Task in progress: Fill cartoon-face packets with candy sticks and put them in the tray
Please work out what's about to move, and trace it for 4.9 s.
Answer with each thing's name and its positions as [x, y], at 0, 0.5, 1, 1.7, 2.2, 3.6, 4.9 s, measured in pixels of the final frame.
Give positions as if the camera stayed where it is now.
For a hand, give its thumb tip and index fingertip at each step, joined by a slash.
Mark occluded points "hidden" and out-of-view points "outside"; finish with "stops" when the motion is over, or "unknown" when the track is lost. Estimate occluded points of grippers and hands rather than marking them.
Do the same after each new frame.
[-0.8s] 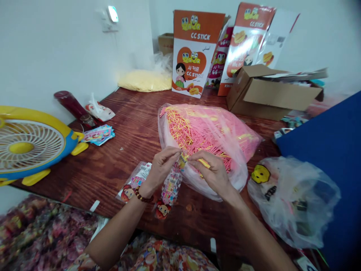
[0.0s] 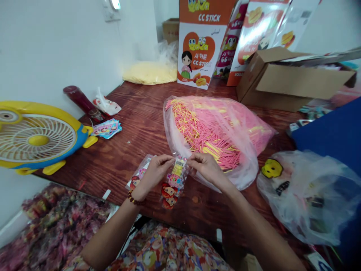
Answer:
cartoon-face packet: [175, 178] [175, 185] [173, 188] stops
cartoon-face packet: [140, 173] [140, 173] [150, 171] [144, 173] [170, 174] [184, 162] [188, 156]
bunch of yellow candy sticks: hidden hidden [207, 150] [211, 149] [214, 143] [200, 145] [191, 147]
left hand: [175, 162]/[177, 165] [171, 171]/[173, 173] [151, 160]/[144, 155] [152, 158]/[146, 159] [178, 160]/[177, 163] [194, 153]/[195, 154] [187, 145]/[192, 143]
right hand: [188, 163]/[188, 167] [205, 155]/[203, 157] [209, 152]/[210, 151] [212, 149]/[214, 152] [211, 144]/[214, 147] [199, 146]/[194, 134] [197, 144]/[197, 148]

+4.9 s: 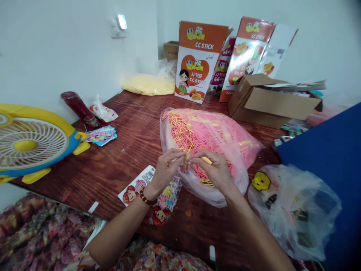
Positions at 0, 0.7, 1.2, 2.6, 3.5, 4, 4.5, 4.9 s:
cartoon-face packet: [184, 166] [182, 165] [184, 164] [166, 198] stops
cartoon-face packet: [137, 186] [137, 186] [137, 186] [137, 186] [150, 179] [145, 182] stops
left hand: [183, 155]/[188, 154] [183, 155]/[187, 152] [180, 153]/[184, 152] [159, 174]/[159, 169] [149, 172]/[146, 168] [148, 169]/[146, 169] stops
right hand: [193, 155]/[193, 159] [189, 155]/[188, 158] [195, 149]/[194, 154] [211, 159]/[211, 158] [210, 156]/[209, 159] [208, 156]/[207, 158] [207, 152]/[205, 154] [204, 156]/[204, 153]

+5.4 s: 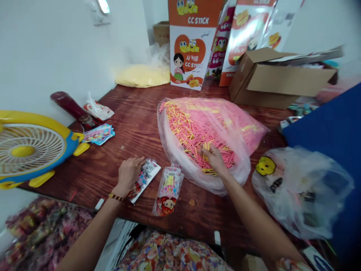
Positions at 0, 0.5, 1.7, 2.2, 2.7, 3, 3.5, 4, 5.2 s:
cartoon-face packet: [143, 178] [174, 177] [189, 174] [195, 170] [197, 165] [198, 164] [203, 159] [196, 159] [186, 158]
bunch of yellow candy sticks: [206, 149] [212, 142] [214, 147] [211, 144] [217, 147] [211, 149] [207, 149] [202, 149] [189, 152]
left hand: [143, 162]/[145, 161] [181, 157]/[178, 164] [191, 161]/[187, 169] [195, 159]/[193, 165] [197, 155]/[197, 159] [199, 154]/[200, 156] [203, 152]/[203, 151] [197, 148]/[199, 150] [189, 146]/[192, 144]
right hand: [202, 148]/[202, 146] [211, 137]/[209, 135] [208, 145]/[206, 148] [207, 140]/[205, 137] [211, 143]/[202, 143] [204, 146]/[198, 142] [214, 140]/[204, 135] [214, 137]/[201, 131] [200, 148]/[199, 153]

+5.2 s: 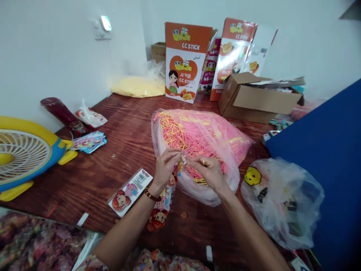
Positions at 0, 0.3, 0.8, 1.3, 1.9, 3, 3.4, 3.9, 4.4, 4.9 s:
cartoon-face packet: [177, 169] [182, 173] [165, 191] [162, 202] [165, 206] stops
cartoon-face packet: [130, 192] [130, 192] [130, 192] [130, 192] [130, 192] [130, 193] [146, 186] [177, 182] [185, 179] [188, 177]
bunch of yellow candy sticks: [181, 163] [182, 166] [169, 174] hidden hidden hidden hidden hidden hidden hidden
bunch of yellow candy sticks: hidden hidden hidden hidden hidden [196, 162] [201, 158] [203, 157] [213, 151] [208, 154]
left hand: [180, 156]/[184, 155] [179, 156]/[181, 156] [172, 179]/[169, 181] [157, 197]/[156, 186] [141, 179]/[138, 171] [139, 170]/[135, 174] [157, 170]/[154, 171] [189, 166]/[186, 170] [192, 167]/[190, 172] [196, 163]/[193, 169]
right hand: [191, 159]/[191, 164] [192, 157]/[193, 161] [178, 168]/[181, 173] [174, 179]/[174, 178] [198, 166]/[197, 163] [200, 163]/[197, 162] [197, 159]/[200, 162] [198, 159]/[197, 158] [210, 150]/[207, 145] [203, 153]/[200, 151]

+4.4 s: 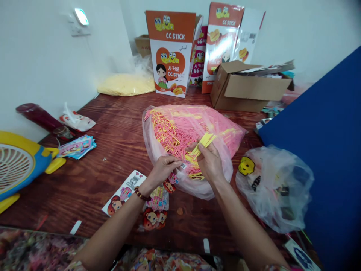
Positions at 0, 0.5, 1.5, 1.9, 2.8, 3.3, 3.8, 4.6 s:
cartoon-face packet: [174, 176] [177, 175] [183, 164] [180, 162] [170, 168] [168, 175] [158, 187] [151, 199]
bunch of yellow candy sticks: [203, 145] [198, 148] [191, 149] [187, 150] [175, 158] [172, 165] [162, 172] hidden
left hand: [184, 163]/[182, 169] [186, 158]/[185, 165] [188, 150]/[190, 153] [182, 148]/[186, 149] [175, 150]/[180, 150] [169, 153]/[171, 153] [166, 169]/[164, 169] [160, 185]/[160, 183]
right hand: [199, 144]/[196, 139] [193, 148]/[190, 146] [196, 141]/[187, 141] [203, 132]/[192, 130] [184, 153]/[182, 154] [179, 152]/[182, 156] [168, 160]/[171, 164] [159, 173]/[165, 178]

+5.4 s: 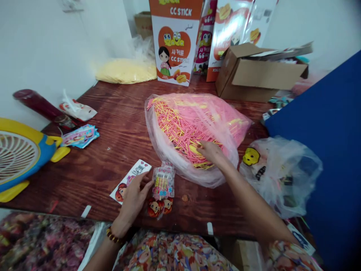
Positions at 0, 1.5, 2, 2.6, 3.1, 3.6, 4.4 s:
cartoon-face packet: [130, 181] [130, 184] [131, 184] [131, 183] [130, 182] [171, 173] [182, 165]
bunch of yellow candy sticks: hidden [199, 142] [189, 143] [200, 141] [202, 141] [200, 136] [211, 134]
left hand: [150, 180]/[149, 173] [139, 163]/[136, 165] [137, 161]/[134, 161] [135, 162]/[134, 165] [131, 158]/[131, 156] [182, 152]/[177, 158] [186, 151]/[185, 158]
right hand: [196, 149]/[196, 148] [198, 145]/[198, 147] [188, 148]/[190, 147] [196, 147]/[195, 147] [197, 144]/[196, 143] [195, 138]/[193, 137] [207, 132]/[204, 128]

